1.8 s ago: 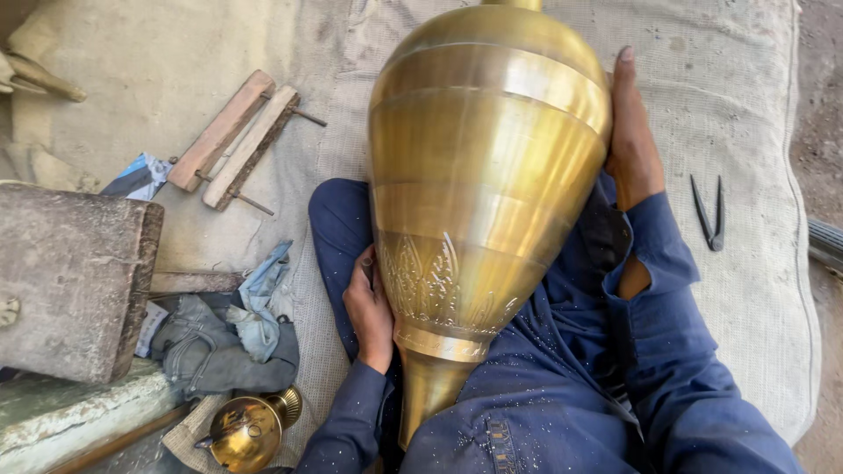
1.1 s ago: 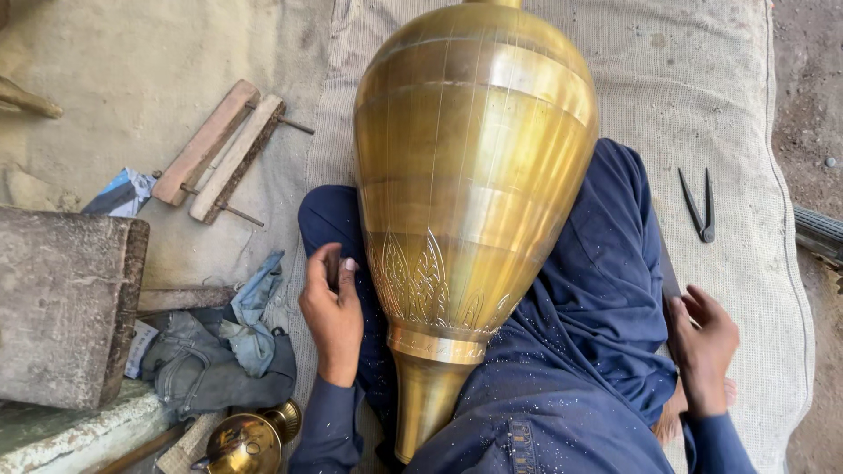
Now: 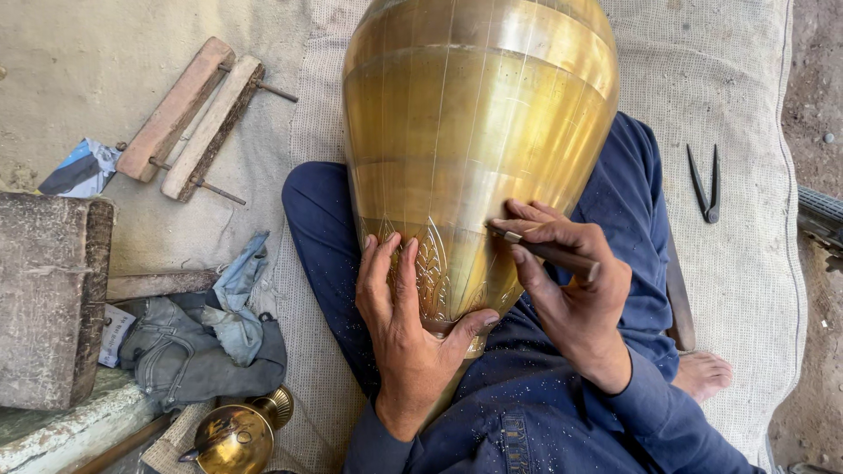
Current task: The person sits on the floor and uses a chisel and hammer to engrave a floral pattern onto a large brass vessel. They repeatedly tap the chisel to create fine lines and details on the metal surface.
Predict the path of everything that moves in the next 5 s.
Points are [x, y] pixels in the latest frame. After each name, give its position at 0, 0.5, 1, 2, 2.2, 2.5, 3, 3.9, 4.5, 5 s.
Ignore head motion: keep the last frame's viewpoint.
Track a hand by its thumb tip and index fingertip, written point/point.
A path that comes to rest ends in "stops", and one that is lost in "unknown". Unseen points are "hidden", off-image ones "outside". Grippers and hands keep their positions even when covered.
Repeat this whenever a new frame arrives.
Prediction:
large brass vase: [472, 158] [473, 156] [476, 160] [479, 165] [479, 168] [479, 171] [479, 166] [478, 173] stops
small steel chisel: [545, 253] [540, 257] [549, 272] [554, 305] [552, 314] [548, 321] [562, 272] [535, 299] [526, 308] [521, 316]
left hand: [497, 314]/[409, 240] [500, 319]/[410, 245] [506, 326]/[413, 251] [507, 331]/[413, 255] [507, 332]/[416, 256] [506, 334]/[414, 259] [508, 343]/[406, 262] [507, 345]/[409, 266] stops
right hand: [516, 246]/[537, 232] [510, 251]/[532, 235] [520, 265]/[541, 251] [526, 299]/[548, 288] [526, 306]/[547, 295] [525, 315]/[546, 304] [534, 271]/[536, 247] [509, 279]/[517, 278] [496, 295]/[507, 291] [492, 308]/[506, 305]

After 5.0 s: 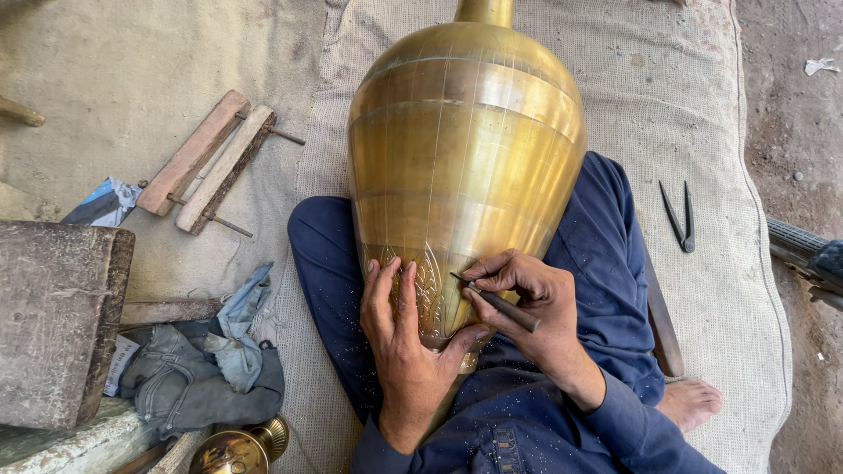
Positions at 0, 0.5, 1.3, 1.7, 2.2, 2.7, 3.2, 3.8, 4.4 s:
small steel chisel: [495, 302] [489, 312] [520, 315] [521, 355] [471, 207] [469, 195] [513, 212] [514, 216] [522, 216]
dark wooden mallet bar: [660, 308] [660, 308] [660, 308] [660, 308] [658, 285] [691, 265] [660, 255] [642, 250] [664, 238]
left hand: [487, 328]/[409, 264] [484, 329]/[410, 266] [487, 328]/[443, 277] [527, 367]/[531, 363] [477, 231]/[476, 181] [487, 221]/[481, 187] [516, 242]/[530, 186] [508, 237]/[542, 185] [516, 240]/[550, 191]
right hand: [472, 296]/[483, 293] [461, 313]/[473, 303] [498, 321]/[502, 319] [533, 370]/[550, 351] [653, 296]/[677, 295] [681, 293]/[693, 288] [637, 312]/[686, 250] [622, 308]/[669, 246] [631, 306]/[664, 244]

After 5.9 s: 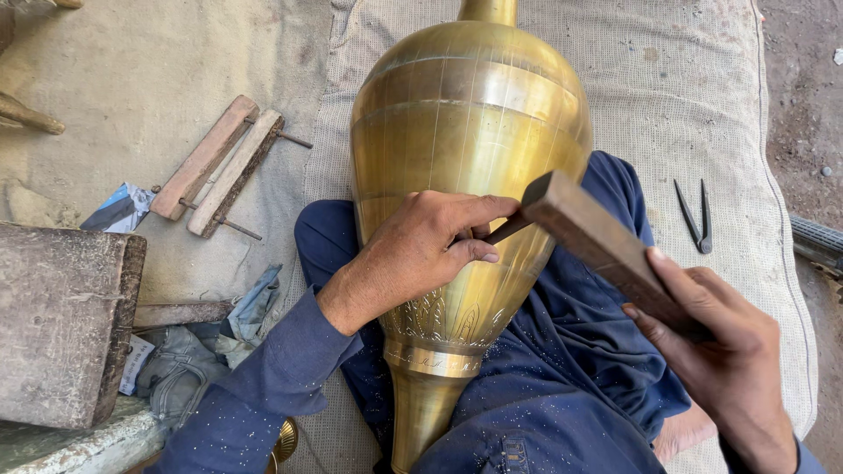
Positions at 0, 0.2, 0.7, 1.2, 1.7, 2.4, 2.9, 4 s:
small steel chisel: [502, 232] [497, 237] [491, 237] [481, 242] [477, 242] [468, 247] [462, 253] [452, 256]
dark wooden mallet bar: [624, 263] [616, 266] [646, 247] [609, 269] [617, 266] [627, 251] [598, 274] [596, 262]
left hand: [498, 254]/[523, 202] [495, 258]/[518, 205] [490, 260]/[512, 208] [484, 263]/[499, 211] [478, 267]/[494, 211] [472, 274]/[483, 215] [469, 274]/[474, 219] [458, 275]/[461, 224]
right hand: [634, 323]/[647, 256] [631, 325]/[642, 256] [641, 316]/[684, 242] [629, 341]/[636, 264] [637, 334]/[654, 256] [636, 325]/[672, 238] [625, 343]/[618, 257] [632, 330]/[634, 236]

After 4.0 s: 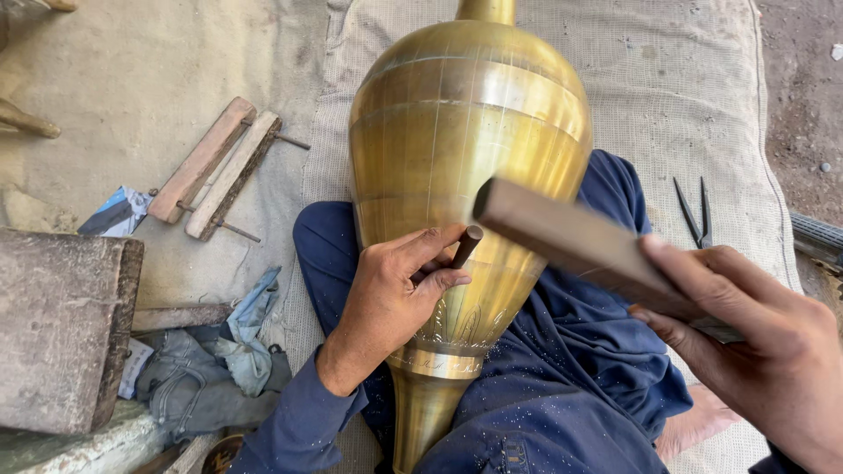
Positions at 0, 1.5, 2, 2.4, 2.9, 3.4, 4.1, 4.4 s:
small steel chisel: [461, 255] [459, 227] [464, 222] [470, 227] [472, 227] [476, 241] stops
dark wooden mallet bar: [606, 259] [595, 217] [612, 193] [610, 206] [598, 198] [606, 231] [614, 237] [620, 225]
left hand: [467, 275]/[470, 224] [478, 233]/[453, 192] [486, 234]/[460, 186] [489, 239]/[464, 185] [492, 241]/[471, 190] [493, 249]/[476, 194] [494, 258]/[476, 211] [492, 262]/[478, 215]
right hand: [643, 327]/[644, 234] [642, 266]/[631, 177] [683, 237]/[645, 151] [672, 254]/[638, 173] [678, 257]/[665, 164] [685, 292]/[647, 209] [687, 298]/[654, 205] [682, 290]/[682, 185]

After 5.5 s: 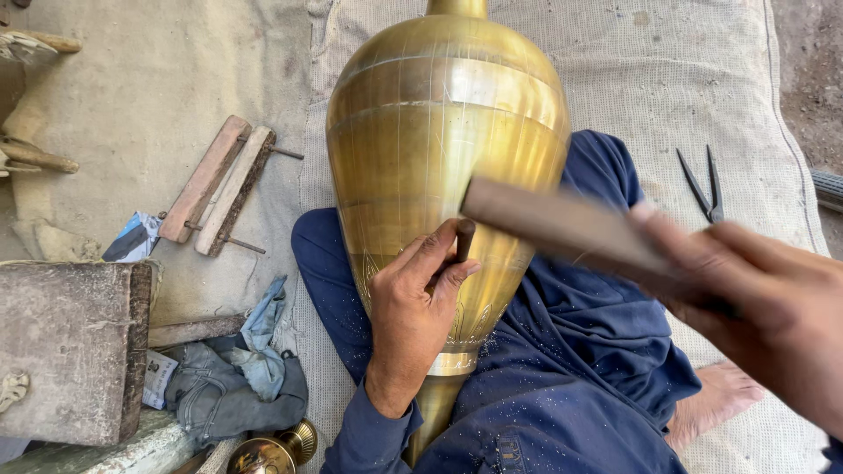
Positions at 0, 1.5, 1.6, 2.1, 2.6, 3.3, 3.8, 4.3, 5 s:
small steel chisel: [462, 248] [468, 272] [468, 269] [474, 276] [394, 257] [413, 242] [416, 239] [421, 236] [433, 249]
dark wooden mallet bar: [599, 248] [602, 268] [622, 262] [642, 257] [612, 266] [544, 187] [541, 198] [530, 194] [562, 229]
left hand: [477, 264]/[461, 218] [482, 283]/[473, 237] [481, 284]/[472, 238] [482, 292]/[482, 242] [416, 261]/[394, 227] [433, 250]/[400, 216] [440, 253]/[413, 208] [445, 252]/[413, 202] [450, 258]/[427, 209]
right hand: [656, 302]/[639, 210] [648, 328]/[629, 240] [649, 326]/[645, 229] [650, 313]/[676, 225] [631, 319]/[632, 232] [622, 261]/[608, 148] [621, 265]/[584, 158] [622, 258]/[577, 159] [628, 280]/[582, 199]

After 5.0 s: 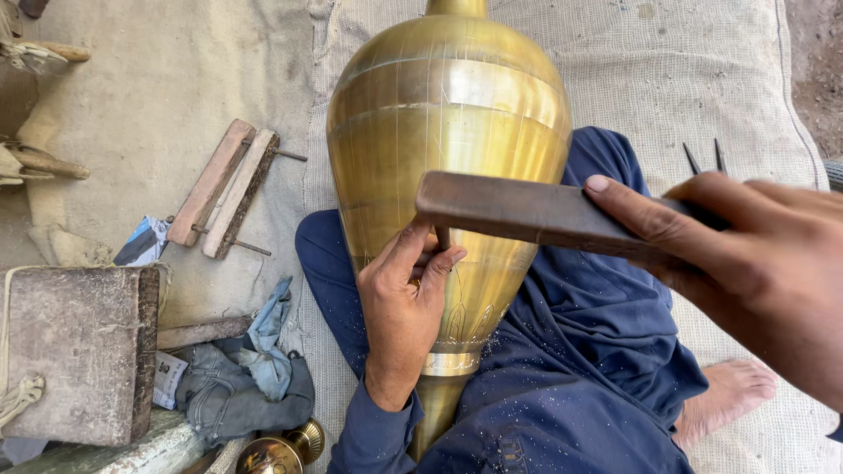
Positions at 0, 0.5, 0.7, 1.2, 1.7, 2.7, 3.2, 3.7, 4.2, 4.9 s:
small steel chisel: [444, 242] [445, 239] [445, 244] [447, 246] [451, 257] [456, 260] [459, 274] [462, 279] [465, 285] [442, 242]
dark wooden mallet bar: [573, 220] [579, 211] [578, 222] [578, 220] [583, 251] [602, 238] [591, 276] [591, 292] [629, 283] [591, 273]
left hand: [461, 251]/[437, 203] [464, 254]/[441, 205] [466, 257]/[440, 206] [464, 263]/[444, 217] [465, 264]/[447, 219] [469, 277]/[456, 227] [472, 283]/[459, 232] [473, 294]/[464, 247] [475, 303]/[471, 252] [450, 262]/[451, 208]
right hand: [641, 271]/[593, 189] [644, 264]/[621, 161] [647, 278]/[615, 183] [645, 292]/[642, 183] [638, 305]/[617, 212] [651, 315]/[650, 201] [654, 346]/[624, 250] [651, 352]/[624, 260] [646, 336]/[661, 239] [577, 348]/[608, 261]

